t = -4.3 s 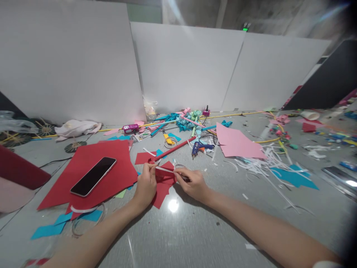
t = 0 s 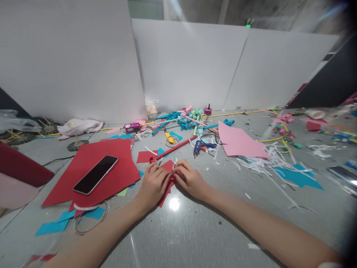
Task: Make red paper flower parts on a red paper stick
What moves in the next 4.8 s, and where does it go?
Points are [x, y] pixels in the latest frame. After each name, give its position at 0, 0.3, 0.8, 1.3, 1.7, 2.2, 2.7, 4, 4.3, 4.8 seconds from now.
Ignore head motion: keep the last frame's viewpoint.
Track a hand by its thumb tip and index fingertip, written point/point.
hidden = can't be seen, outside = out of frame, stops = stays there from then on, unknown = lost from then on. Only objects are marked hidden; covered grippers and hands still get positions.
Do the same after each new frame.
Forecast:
small red paper strip: [171, 177] [171, 178] [172, 179] [173, 180] [169, 176] [160, 171] [162, 170] [173, 174] [173, 173] [175, 170]
thin roll of double-sided tape: [179, 171] [179, 171] [179, 172] [179, 175] [177, 180] [178, 180] [182, 180] [181, 185] stops
left hand: [169, 176]/[172, 177] [171, 177]/[173, 177] [171, 178]/[174, 178] [172, 177]/[174, 179] [167, 170]/[167, 174] [161, 163]/[161, 166] [161, 163]/[162, 165] [169, 172]/[171, 173] [165, 167]/[167, 171] [167, 167]/[167, 170]
right hand: [176, 176]/[174, 175] [176, 177]/[174, 175] [175, 178]/[173, 177] [177, 179]/[172, 176] [176, 184]/[171, 181] [173, 188]/[167, 179] [176, 187]/[168, 176] [178, 170]/[176, 173] [180, 167]/[177, 170] [184, 164]/[181, 169]

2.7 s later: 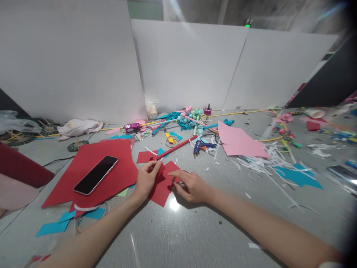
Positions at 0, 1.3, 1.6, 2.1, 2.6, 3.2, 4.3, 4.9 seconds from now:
small red paper strip: [162, 170] [173, 174] [173, 173] [175, 170] [175, 178] [171, 170] [173, 171] [171, 174]
white tape backing strip: hidden [173, 171] [173, 169] [175, 166] [173, 166] [171, 165] [173, 167] [179, 166]
left hand: [161, 163]/[162, 165] [169, 172]/[171, 173] [165, 168]/[167, 171] [167, 167]/[167, 170] [172, 176]/[176, 176] [163, 165]/[163, 169] [167, 169]/[168, 170] [172, 171]/[172, 172]
right hand: [176, 187]/[168, 176] [178, 170]/[176, 173] [180, 167]/[177, 170] [184, 164]/[181, 169] [179, 173]/[175, 173] [181, 164]/[181, 169] [182, 169]/[178, 166] [177, 177]/[170, 170]

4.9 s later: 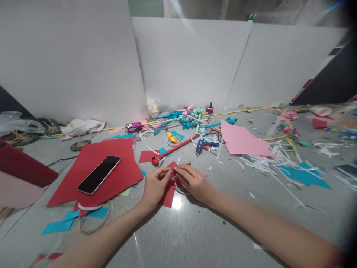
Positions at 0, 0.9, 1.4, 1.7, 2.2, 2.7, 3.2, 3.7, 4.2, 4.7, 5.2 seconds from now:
white tape backing strip: [182, 165] hidden hidden hidden hidden [183, 168] [182, 168] [173, 170] stops
left hand: [174, 171]/[174, 172] [175, 176]/[177, 175] [175, 176]/[178, 176] [175, 176]/[178, 176] [175, 177]/[177, 177] [174, 177]/[176, 177] [175, 179]/[177, 180] [172, 173]/[173, 175] [169, 170]/[167, 173] [179, 177]/[176, 168] [176, 172]/[174, 171]
right hand: [180, 177]/[173, 170] [179, 177]/[174, 175] [179, 177]/[174, 175] [179, 178]/[174, 175] [180, 179]/[175, 176] [179, 179]/[176, 177] [179, 180]/[176, 178] [177, 180]/[174, 169] stops

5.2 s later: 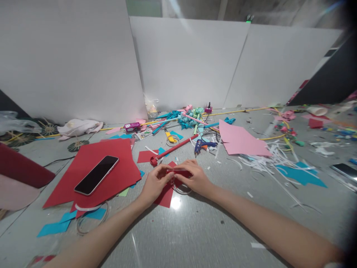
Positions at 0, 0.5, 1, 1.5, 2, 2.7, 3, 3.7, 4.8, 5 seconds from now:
small red paper strip: [173, 172] [173, 172] [176, 169] [175, 172] [174, 174] [174, 177] [177, 180] [176, 178] [173, 170] [173, 171]
left hand: [174, 172]/[172, 171] [173, 171]/[172, 170] [171, 169]/[170, 167] [172, 170]/[170, 169] [174, 172]/[174, 172] [173, 175]/[174, 178] [174, 177]/[177, 177] [171, 175]/[175, 178] [167, 167]/[170, 169] [170, 168]/[172, 171]
right hand: [175, 175]/[174, 170] [176, 173]/[175, 169] [178, 171]/[179, 162] [179, 170]/[178, 166] [179, 171]/[177, 168] [176, 179]/[174, 179] [180, 177]/[177, 180] [178, 175]/[176, 178] [180, 168]/[176, 173] [178, 169]/[176, 176]

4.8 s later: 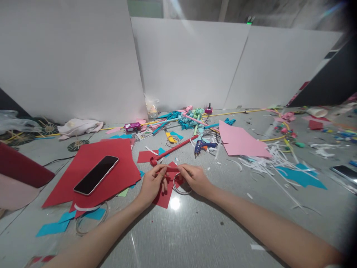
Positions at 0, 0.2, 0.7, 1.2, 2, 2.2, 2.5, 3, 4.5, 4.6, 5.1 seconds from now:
small red paper strip: [173, 170] [173, 171] [171, 173] [172, 173] [175, 174] [173, 177] [174, 180] [174, 181] [174, 181] [174, 181] [174, 169]
white tape backing strip: hidden hidden hidden hidden [174, 170] [173, 173] hidden hidden hidden hidden [182, 161]
left hand: [167, 167]/[170, 169] [169, 169]/[171, 171] [166, 168]/[169, 169] [170, 170]/[170, 169] [173, 172]/[169, 178] [174, 174]/[171, 180] [173, 179]/[174, 181] [173, 179]/[172, 184] [172, 181]/[172, 184] [171, 181]/[171, 183] [167, 166]/[162, 172]
right hand: [180, 169]/[175, 173] [178, 170]/[176, 176] [178, 172]/[174, 171] [178, 172]/[175, 172] [181, 168]/[178, 165] [179, 177]/[173, 174] [178, 178]/[172, 175] [177, 179]/[172, 177] [177, 180]/[172, 179] [177, 179]/[173, 178] [188, 159]/[186, 161]

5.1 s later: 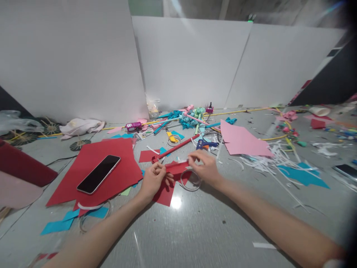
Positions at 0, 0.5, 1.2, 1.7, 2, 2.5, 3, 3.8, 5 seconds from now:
small red paper strip: [176, 168] [173, 162] [178, 169] [176, 173] [178, 172] [179, 173] [179, 172] [179, 173] [180, 179]
left hand: [169, 166]/[164, 171] [165, 163]/[162, 169] [171, 168]/[167, 173] [173, 170]/[175, 170] [178, 175]/[178, 175] [176, 171]/[178, 173] [177, 172]/[176, 170] [178, 174]/[176, 175] [178, 182]/[179, 190]
right hand: [190, 159]/[188, 160] [243, 134]/[243, 137] [186, 177]/[180, 162] [181, 178]/[182, 178] [179, 179]/[183, 182] [178, 182]/[176, 180] [178, 173]/[179, 175] [178, 171]/[179, 175] [185, 179]/[185, 183]

